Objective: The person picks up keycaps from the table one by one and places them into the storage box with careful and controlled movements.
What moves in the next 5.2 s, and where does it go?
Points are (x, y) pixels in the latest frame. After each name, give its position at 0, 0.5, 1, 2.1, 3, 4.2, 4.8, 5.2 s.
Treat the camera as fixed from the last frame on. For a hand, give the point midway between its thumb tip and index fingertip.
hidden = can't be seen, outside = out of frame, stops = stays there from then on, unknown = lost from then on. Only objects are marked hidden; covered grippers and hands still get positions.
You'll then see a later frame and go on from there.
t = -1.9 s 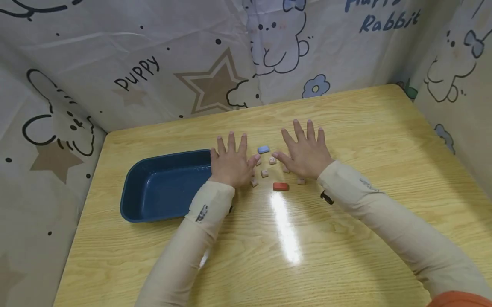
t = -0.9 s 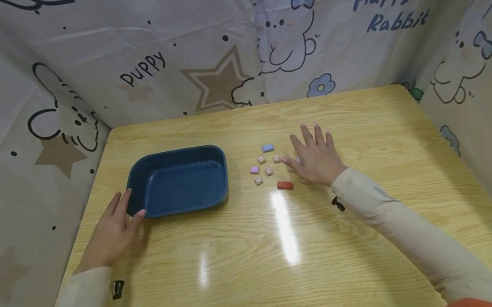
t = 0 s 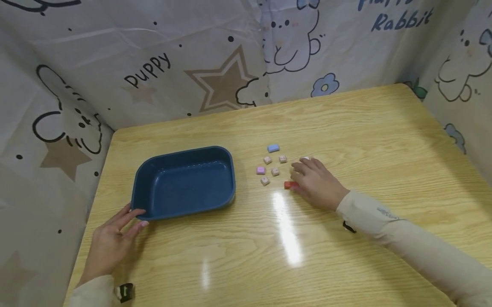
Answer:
red keycap: (291, 184) (290, 186) (271, 174) (207, 177) (217, 188) stops
blue keycap: (274, 148) (274, 148) (274, 148) (274, 148) (274, 148) (274, 150) (268, 146) (239, 150)
right hand: (285, 182) (285, 185) (267, 174) (205, 175) (264, 145) (268, 151) (262, 148) (236, 151)

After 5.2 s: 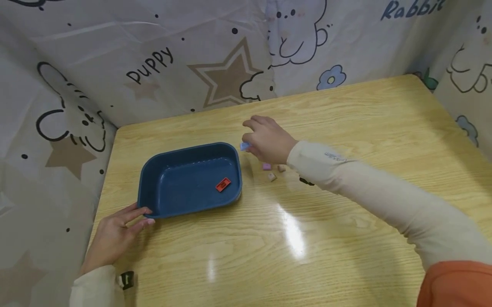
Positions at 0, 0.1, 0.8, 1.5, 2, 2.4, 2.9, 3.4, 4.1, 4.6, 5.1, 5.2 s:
blue keycap: (244, 146) (233, 150) (213, 168) (208, 164) stops
pale lavender keycap: (312, 155) (312, 155) (312, 155) (312, 155) (312, 155) (312, 155) (312, 155) (311, 153) (267, 148) (227, 157) (217, 162) (221, 166)
right hand: (242, 147) (231, 150) (210, 164) (248, 141) (288, 139) (304, 147) (306, 154) (304, 153) (263, 149) (224, 157) (214, 161) (214, 160)

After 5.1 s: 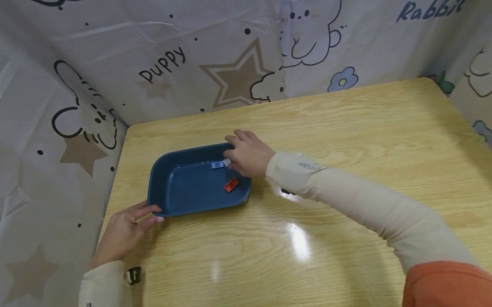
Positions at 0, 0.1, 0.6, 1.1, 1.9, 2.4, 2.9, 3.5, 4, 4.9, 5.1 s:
pink keycap: (276, 167) (276, 167) (276, 167) (276, 167) (275, 167) (276, 167) (271, 160) (244, 155) (228, 163) (229, 173) (229, 173)
right hand: (224, 161) (223, 160) (235, 148) (259, 148) (270, 166) (270, 167) (266, 161) (239, 155) (226, 163) (249, 147) (260, 143)

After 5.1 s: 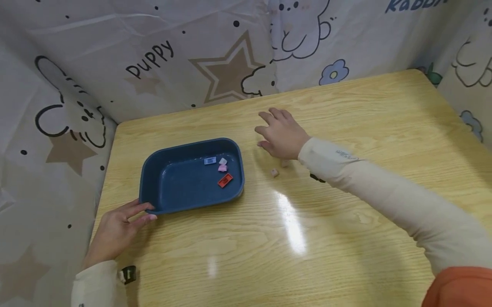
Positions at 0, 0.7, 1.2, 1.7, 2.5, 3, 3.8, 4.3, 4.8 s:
beige keycap: hidden hidden (306, 158) (305, 158) (257, 147) (226, 154) (230, 158) stops
right hand: (252, 138) (287, 145) (300, 156) (299, 157) (252, 147) (222, 154) (231, 147) (260, 140) (284, 144)

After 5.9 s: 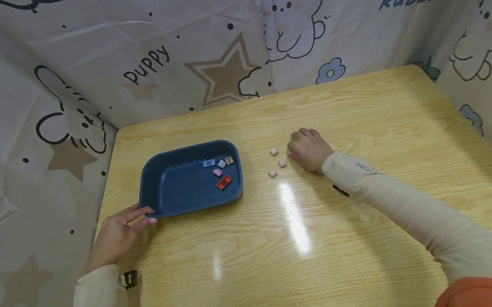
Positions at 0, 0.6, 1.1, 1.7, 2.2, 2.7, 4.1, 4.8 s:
beige keycap: (289, 152) (266, 146) (229, 156) (233, 167) stops
beige keycap: (319, 170) (319, 170) (319, 170) (319, 170) (319, 170) (319, 170) (320, 168) (311, 163)
right hand: (283, 152) (260, 147) (226, 155) (222, 153) (245, 144) (266, 141) (311, 167) (303, 164)

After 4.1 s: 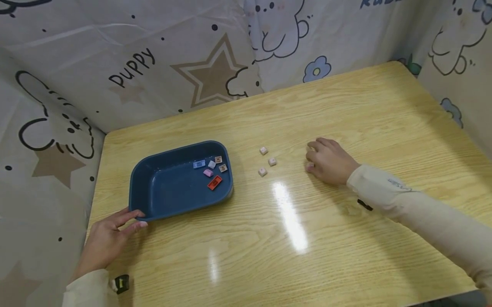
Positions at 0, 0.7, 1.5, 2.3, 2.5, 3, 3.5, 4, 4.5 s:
beige keycap: (309, 165) (301, 161) (220, 159) (217, 170) stops
right hand: (301, 164) (292, 162) (215, 159) (213, 153) (221, 150) (245, 143) (262, 158) (267, 164) (267, 163)

